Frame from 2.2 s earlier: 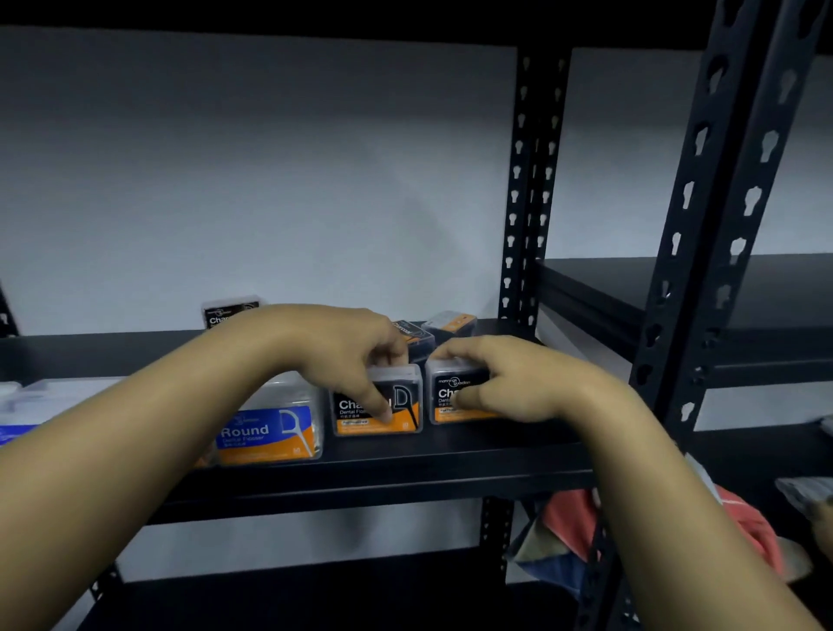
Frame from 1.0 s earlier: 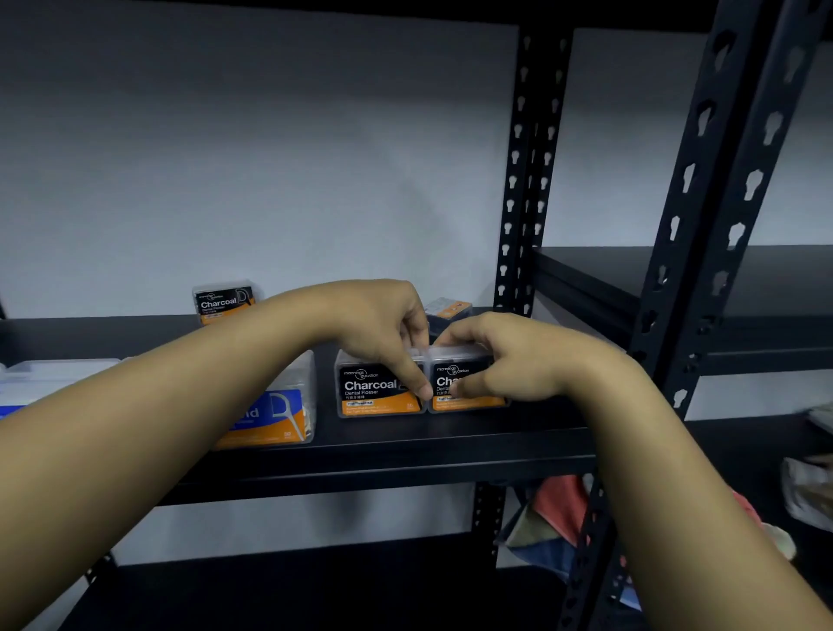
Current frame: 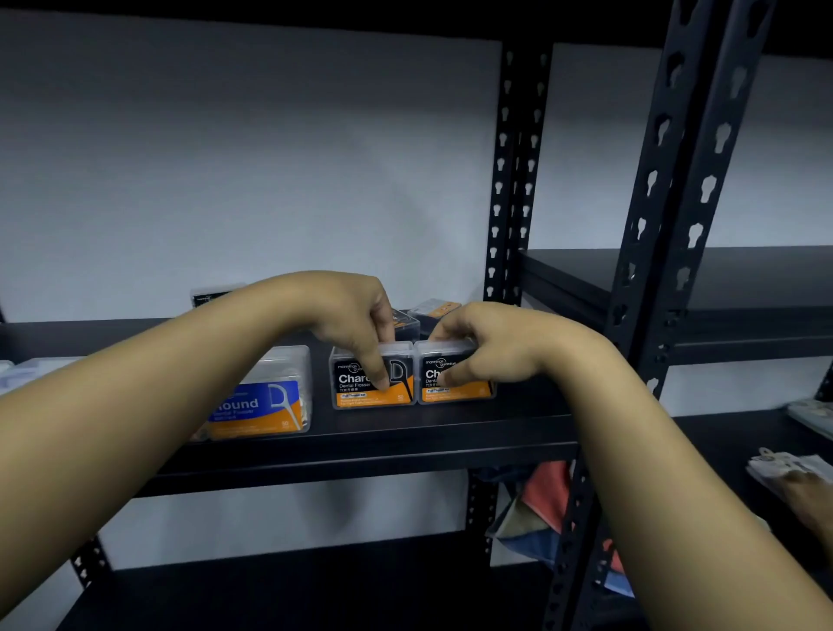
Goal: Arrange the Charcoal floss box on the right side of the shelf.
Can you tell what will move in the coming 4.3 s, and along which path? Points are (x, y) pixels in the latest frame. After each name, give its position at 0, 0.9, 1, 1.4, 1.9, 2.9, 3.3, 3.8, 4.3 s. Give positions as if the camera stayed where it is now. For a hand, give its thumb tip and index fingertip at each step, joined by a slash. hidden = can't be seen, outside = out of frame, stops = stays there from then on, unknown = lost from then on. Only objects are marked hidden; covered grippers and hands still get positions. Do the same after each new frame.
black and orange Charcoal floss box: (401, 325) (401, 325) (383, 304) (374, 305) (363, 312) (366, 320) (360, 309) (363, 310) (381, 304)
black and orange Charcoal floss box: (436, 314) (436, 314) (436, 314) (431, 312) (428, 315) (431, 306) (431, 307) (434, 295) (469, 268)
left hand: (386, 391)/(386, 365) (370, 321)/(388, 302) (378, 322)/(392, 304) (394, 331)/(391, 313) (365, 328)/(371, 316) (365, 331)/(370, 318) (368, 332)/(367, 312) (372, 326)/(366, 302) (381, 314)/(376, 296)
right hand: (438, 382)/(429, 351) (450, 300)/(465, 283) (447, 296)/(458, 277) (452, 307)/(420, 299) (435, 325)/(425, 311) (421, 276)/(429, 281) (419, 303)/(426, 286) (422, 295)/(426, 274) (455, 266)/(449, 243)

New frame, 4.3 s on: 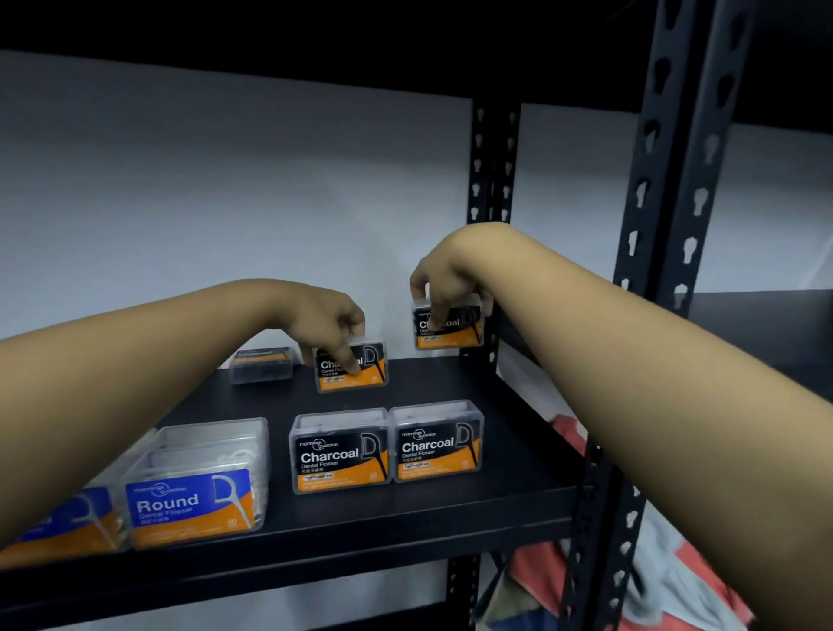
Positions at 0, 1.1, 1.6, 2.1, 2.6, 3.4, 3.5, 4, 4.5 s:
black and orange Charcoal floss box: (351, 366) (347, 398) (347, 398) (338, 398) (337, 399) stops
black and orange Charcoal floss box: (448, 325) (522, 429) stops
left hand: (352, 373)/(347, 352) (346, 407)/(353, 393) (346, 409)/(354, 395) (336, 409)/(341, 393) (341, 402)/(336, 380) (113, 355)/(106, 353) (123, 347)/(119, 340) (175, 361)/(162, 343) (182, 361)/(161, 351)
right hand: (432, 320)/(425, 295) (522, 435)/(506, 401) (514, 444)/(494, 409) (421, 446)/(410, 410) (385, 389)/(396, 372) (298, 356)/(318, 346) (279, 347)/(300, 338) (253, 358)/(255, 340) (247, 372)/(256, 347)

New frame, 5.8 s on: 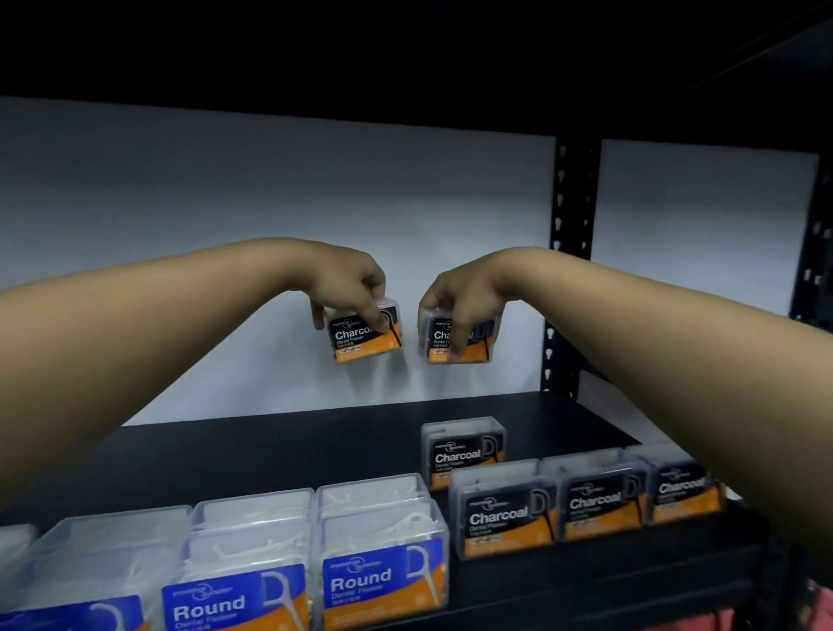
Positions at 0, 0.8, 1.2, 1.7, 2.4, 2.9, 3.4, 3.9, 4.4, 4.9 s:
black and orange Charcoal floss box: (504, 511) (504, 511) (504, 511) (504, 511) (504, 511) (504, 511) (504, 511) (504, 511) (514, 512) (483, 503)
black and orange Charcoal floss box: (463, 453) (463, 453) (463, 453) (463, 453) (479, 453) (489, 455) (499, 462) (501, 470) (492, 465) (483, 461)
black and orange Charcoal floss box: (364, 332) (548, 385) (546, 422) (552, 444) (560, 446) (560, 446) (570, 447) (569, 452) (582, 453) (581, 457)
black and orange Charcoal floss box: (458, 336) (626, 381) (619, 413) (622, 435) (626, 437) (631, 436) (644, 441) hidden hidden hidden
left hand: (382, 330)/(369, 316) (567, 389)/(545, 365) (567, 423)/(545, 397) (574, 442)/(544, 415) (497, 459)/(477, 430) (569, 404)/(524, 382) (549, 407)/(507, 420) (542, 403)/(508, 417) (553, 403)/(516, 436) (497, 416)/(455, 432)
right hand: (455, 358)/(434, 341) (633, 400)/(598, 375) (612, 419)/(574, 387) (613, 442)/(570, 407) (627, 438)/(596, 408) (597, 384)/(564, 374) (603, 394)/(577, 413) (597, 390)/(582, 428) (581, 385)/(577, 429) (579, 436)/(574, 443)

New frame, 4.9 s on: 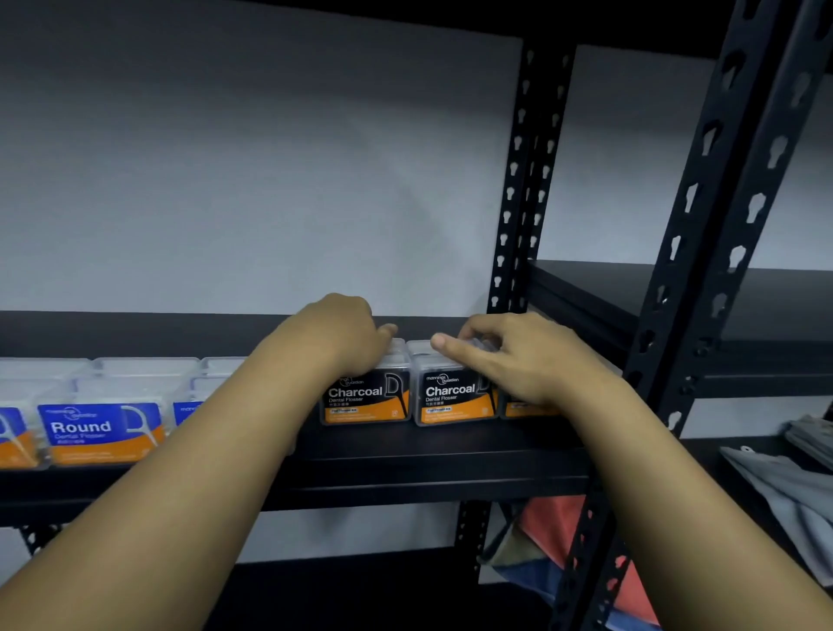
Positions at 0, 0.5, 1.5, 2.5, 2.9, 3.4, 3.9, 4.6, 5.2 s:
black and orange Charcoal floss box: (366, 393) (377, 398) (370, 415) (371, 426) (368, 427) (368, 425) (367, 423) (357, 418) (357, 418)
black and orange Charcoal floss box: (454, 392) (454, 389) (453, 409) (455, 416) stops
black and orange Charcoal floss box: (534, 390) (537, 391) (541, 414) (543, 422) (545, 421) (546, 421) (551, 421) stops
black and orange Charcoal floss box: (445, 356) (450, 354) (451, 369) (452, 375) (452, 375) (455, 375) (458, 374) (450, 373) hidden
left hand: (393, 321)/(360, 335) (440, 323)/(420, 342) (435, 335)/(409, 368) (436, 344)/(408, 383) (433, 344)/(409, 380) (431, 341)/(409, 378) (425, 345)/(414, 363) (410, 327)/(405, 321) (114, 407)/(139, 330)
right hand: (438, 336)/(457, 350) (454, 326)/(464, 348) (469, 339)/(478, 364) (463, 343)/(482, 380) (463, 343)/(488, 382) (460, 343)/(489, 385) (459, 341)/(487, 374) (431, 320)/(444, 337) (189, 426)/(227, 344)

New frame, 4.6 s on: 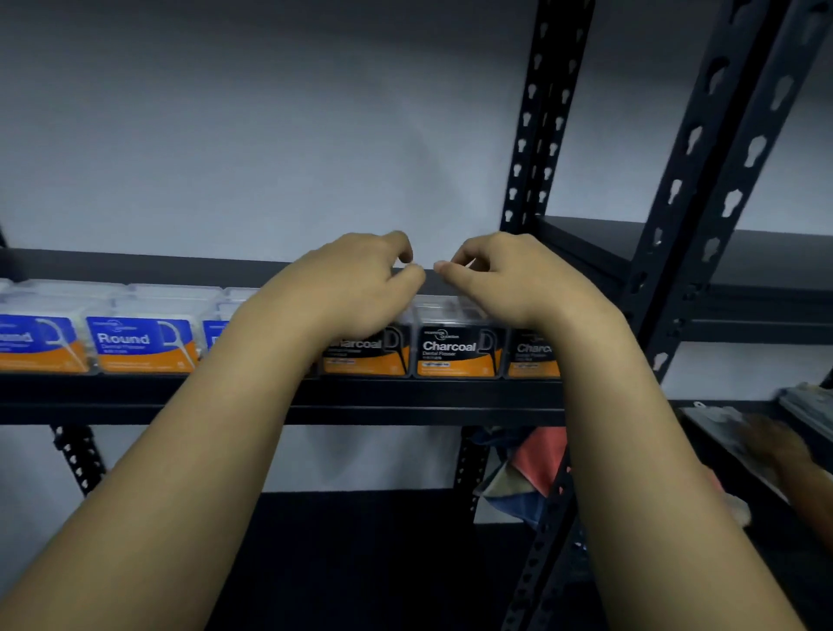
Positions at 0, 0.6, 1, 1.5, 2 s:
left hand: (415, 262)/(411, 259) (152, 317)/(167, 256) (118, 359)/(167, 301) (111, 359)/(173, 287) (65, 357)/(122, 298)
right hand: (436, 258)/(448, 277) (217, 338)/(246, 274) (219, 358)/(249, 303) (214, 362)/(243, 302) (201, 365)/(235, 303)

